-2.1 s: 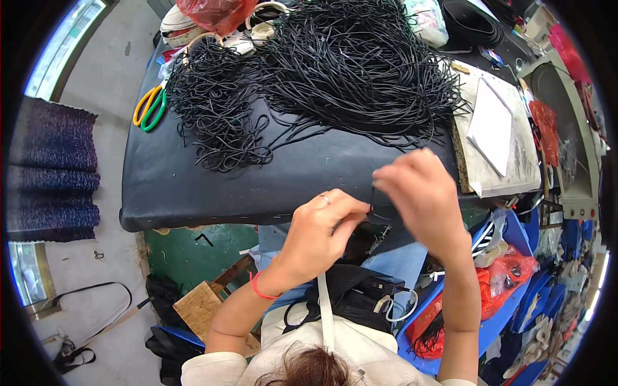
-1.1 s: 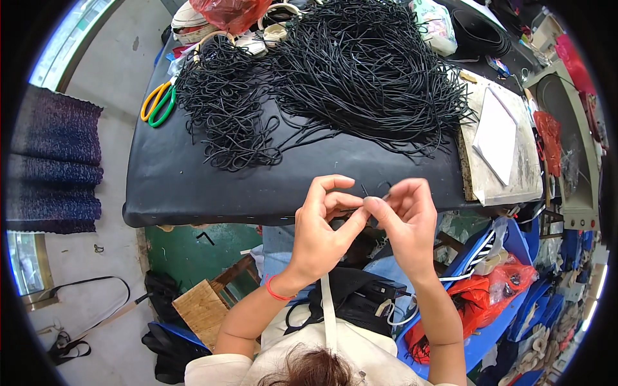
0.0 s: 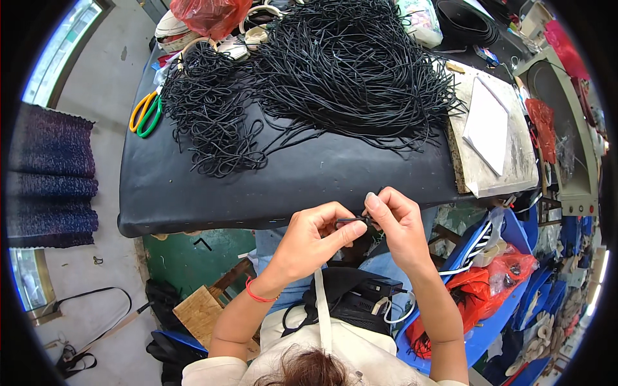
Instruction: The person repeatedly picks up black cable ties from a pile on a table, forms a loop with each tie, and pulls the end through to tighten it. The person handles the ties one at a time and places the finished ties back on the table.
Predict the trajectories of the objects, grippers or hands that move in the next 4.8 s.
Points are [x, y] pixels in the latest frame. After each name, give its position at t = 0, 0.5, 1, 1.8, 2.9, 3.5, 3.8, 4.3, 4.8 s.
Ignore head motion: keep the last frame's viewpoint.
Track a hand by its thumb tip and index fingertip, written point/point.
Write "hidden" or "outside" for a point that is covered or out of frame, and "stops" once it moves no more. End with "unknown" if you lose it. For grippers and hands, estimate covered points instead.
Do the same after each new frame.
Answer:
thin black cord: [367, 221] [369, 218] [358, 201] [359, 198] [360, 213] [353, 199] [363, 212] [359, 213] [341, 220]
left hand: [360, 228]/[357, 222] [363, 231]/[368, 224] [355, 206]/[356, 208] [353, 201]/[345, 198] [356, 215]/[366, 218] [348, 204]/[358, 199] [357, 214]/[364, 207] [353, 219]/[358, 208] [327, 211]/[329, 212]
right hand: [369, 200]/[370, 217] [376, 185]/[377, 205] [369, 209]/[363, 209] [365, 218]/[356, 203] [369, 200]/[362, 205] [391, 179]/[365, 186] [375, 202]/[367, 197] [386, 188]/[372, 194] [343, 220]/[352, 212]

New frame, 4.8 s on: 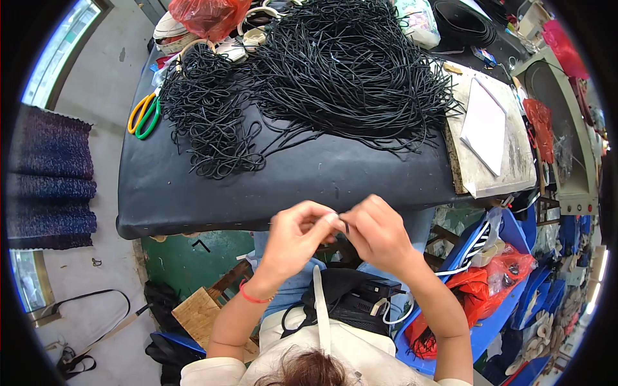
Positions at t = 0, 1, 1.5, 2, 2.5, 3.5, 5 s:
thin black cord: hidden [350, 179] [343, 205] [328, 189] [335, 198] [342, 203] [352, 220]
left hand: [327, 212]/[329, 213] [333, 190]/[337, 171] [333, 216]/[338, 207] [329, 196]/[339, 193] [327, 199]/[338, 201] [334, 208]/[338, 199] [346, 230]/[343, 204]
right hand: [343, 221]/[352, 213] [366, 189]/[359, 169] [371, 203]/[361, 186] [348, 201]/[343, 186] [357, 206]/[353, 193] [360, 227]/[349, 217] [353, 194]/[352, 197]

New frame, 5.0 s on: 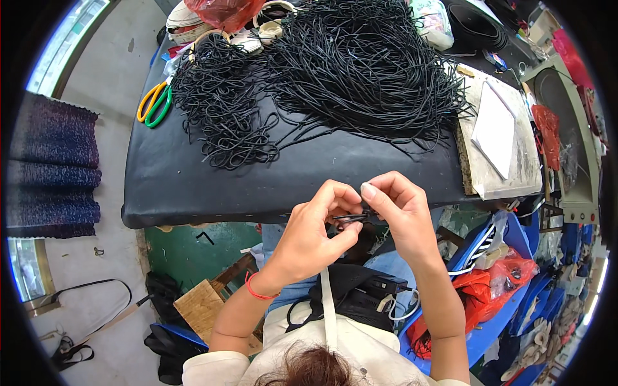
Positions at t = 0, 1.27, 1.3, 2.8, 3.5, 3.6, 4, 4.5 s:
thin black cord: [365, 216] [376, 211] [376, 212] [365, 186] [376, 211] [376, 212] [371, 204] [377, 207]
left hand: [358, 226]/[356, 200] [371, 218]/[370, 217] [372, 218]/[372, 217] [360, 189]/[369, 182] [372, 213]/[376, 218] [373, 213]/[377, 216] [361, 204]/[365, 200] [371, 215]/[369, 212]
right hand: [367, 190]/[365, 193] [379, 197]/[378, 196] [381, 195]/[380, 196] [373, 215]/[367, 203] [386, 191]/[380, 193] [386, 188]/[381, 191] [386, 200]/[378, 205] [386, 190]/[380, 207]

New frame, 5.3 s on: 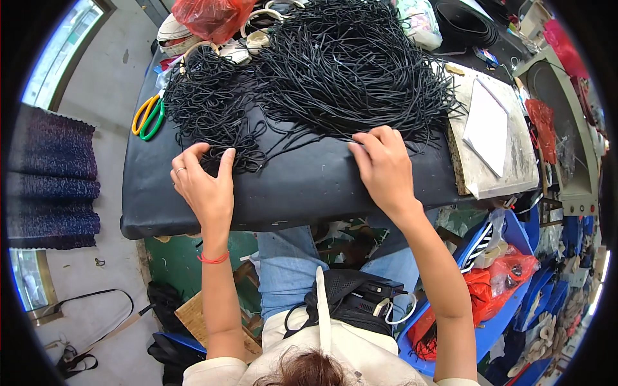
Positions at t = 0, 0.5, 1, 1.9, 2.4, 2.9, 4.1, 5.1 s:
thin black cord: [351, 141] [358, 172] [371, 176] [324, 194] [349, 195] [362, 204] [354, 202] [358, 229]
left hand: [226, 150]/[208, 146] [334, 172]/[343, 158] [347, 200]/[352, 196] [315, 178]/[327, 181] [346, 201]/[352, 202] [351, 215]/[357, 196] [349, 215]/[341, 193] [362, 239]/[352, 227]
right hand: [359, 146]/[363, 141] [369, 181]/[372, 170] [395, 163]/[403, 153] [372, 200]/[369, 187] [362, 203]/[363, 192] [374, 194]/[371, 189] [355, 207]/[366, 203] [363, 215]/[369, 229]

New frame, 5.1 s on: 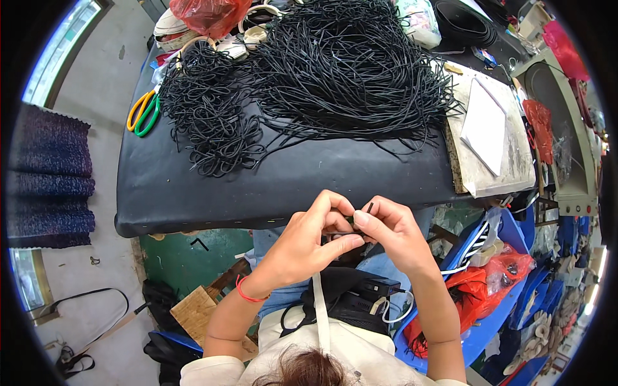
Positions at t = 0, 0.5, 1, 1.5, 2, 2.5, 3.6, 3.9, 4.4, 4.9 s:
thin black cord: [355, 227] [366, 223] [367, 225] [368, 226] [364, 206] [359, 192] [352, 193] [362, 212] hidden hidden
thin black cord: hidden hidden hidden hidden hidden hidden hidden hidden [336, 132] [375, 176]
left hand: [360, 237]/[349, 225] [364, 235]/[362, 221] [361, 237]/[358, 231] [361, 237]/[359, 230] [355, 211]/[357, 211] [352, 192]/[360, 184] [342, 196]/[347, 187] [353, 217]/[358, 208] [210, 140]/[193, 129] [336, 201]/[343, 190]
right hand: [360, 213]/[366, 228] [368, 201]/[376, 220] [372, 204]/[375, 225] [369, 200]/[382, 224] [371, 207]/[368, 207] [375, 200]/[367, 201] [388, 186]/[368, 184] [364, 190]/[365, 192] [343, 135]/[344, 128] [411, 167]/[416, 153]

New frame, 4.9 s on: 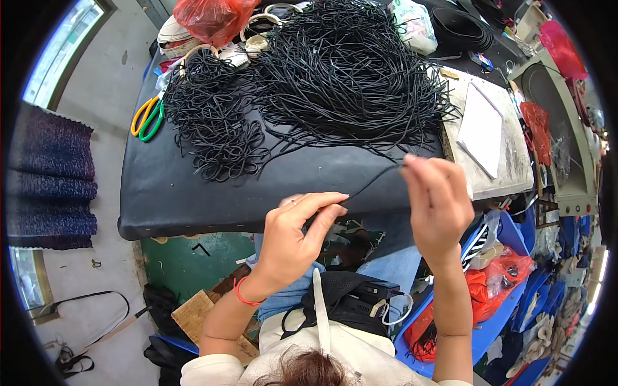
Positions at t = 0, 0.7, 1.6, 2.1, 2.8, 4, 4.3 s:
thin black cord: [371, 180] [312, 193] [350, 210] [346, 206] [339, 210] [358, 211] [347, 200]
left hand: [335, 205]/[341, 194] [307, 179]/[318, 177] [338, 215]/[350, 201] [337, 211]/[342, 196] [337, 221]/[323, 195] [352, 224]/[357, 220] [340, 213]/[348, 205]
right hand: [406, 171]/[410, 157] [361, 200]/[363, 186] [361, 212]/[360, 207] [353, 228]/[348, 217] [345, 212]/[349, 198] [366, 180]/[364, 196] [371, 194]/[364, 198]

